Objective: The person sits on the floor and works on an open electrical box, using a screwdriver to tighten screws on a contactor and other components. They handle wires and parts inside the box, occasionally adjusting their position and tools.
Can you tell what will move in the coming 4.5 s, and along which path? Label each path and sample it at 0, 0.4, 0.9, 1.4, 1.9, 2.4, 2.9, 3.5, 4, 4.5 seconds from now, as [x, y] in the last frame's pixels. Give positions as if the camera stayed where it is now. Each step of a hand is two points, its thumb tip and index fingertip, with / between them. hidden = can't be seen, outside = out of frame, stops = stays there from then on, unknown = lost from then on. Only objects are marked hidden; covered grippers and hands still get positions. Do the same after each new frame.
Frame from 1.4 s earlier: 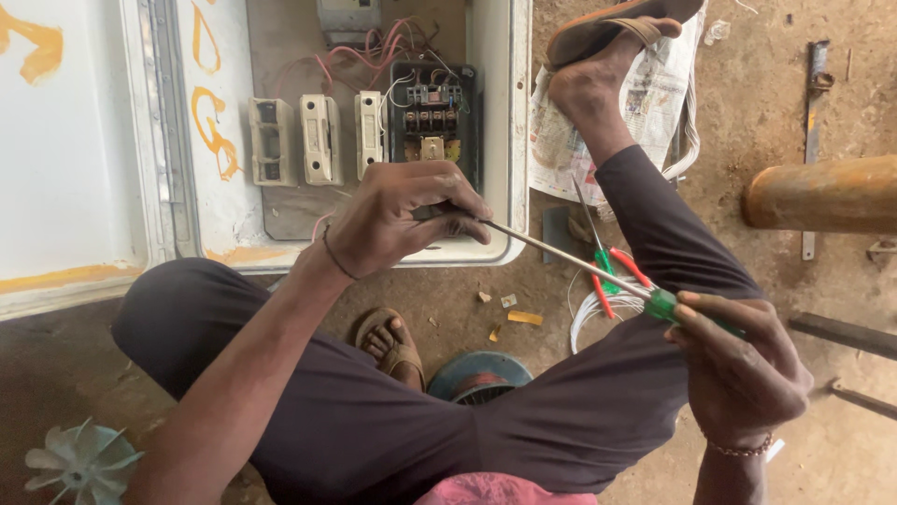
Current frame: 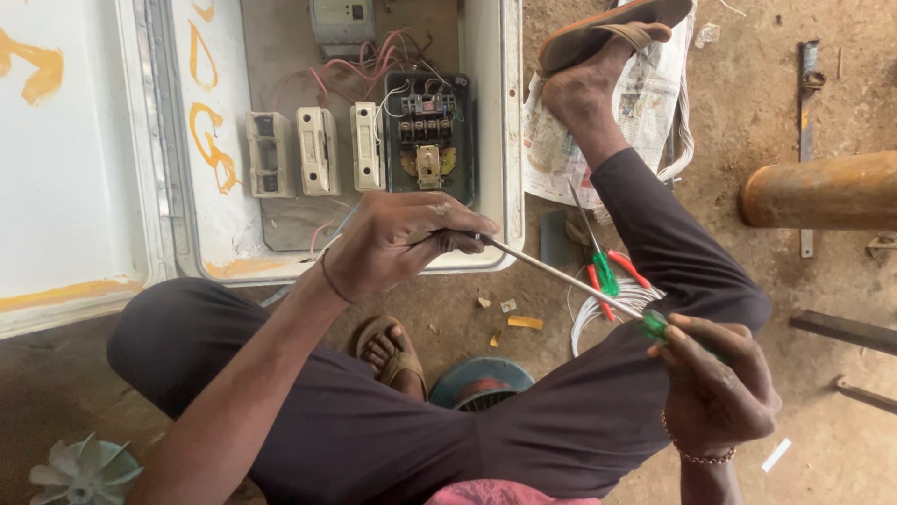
long green-handled screwdriver: [611, 300] [611, 298] [597, 287] [593, 276] [604, 214] [583, 168] [479, 107] [419, 119] [420, 121] [412, 122]
small black electrical part: [451, 236] [448, 236] [449, 220] [448, 213] [394, 163] [376, 160] [359, 158] stops
left hand: [469, 245]/[489, 225] [464, 243]/[472, 239] [475, 243]/[482, 215] [468, 223]/[478, 203] [405, 160]/[410, 150] [402, 182]/[404, 170] [368, 146]/[363, 140] stops
right hand: [662, 335]/[676, 329] [665, 334]/[679, 323] [668, 322]/[660, 300] [661, 313]/[654, 292] [641, 258]/[632, 240] [605, 204]/[596, 192] [481, 132]/[480, 105] [439, 149]/[418, 100] [438, 154]/[422, 100] [433, 155]/[419, 105]

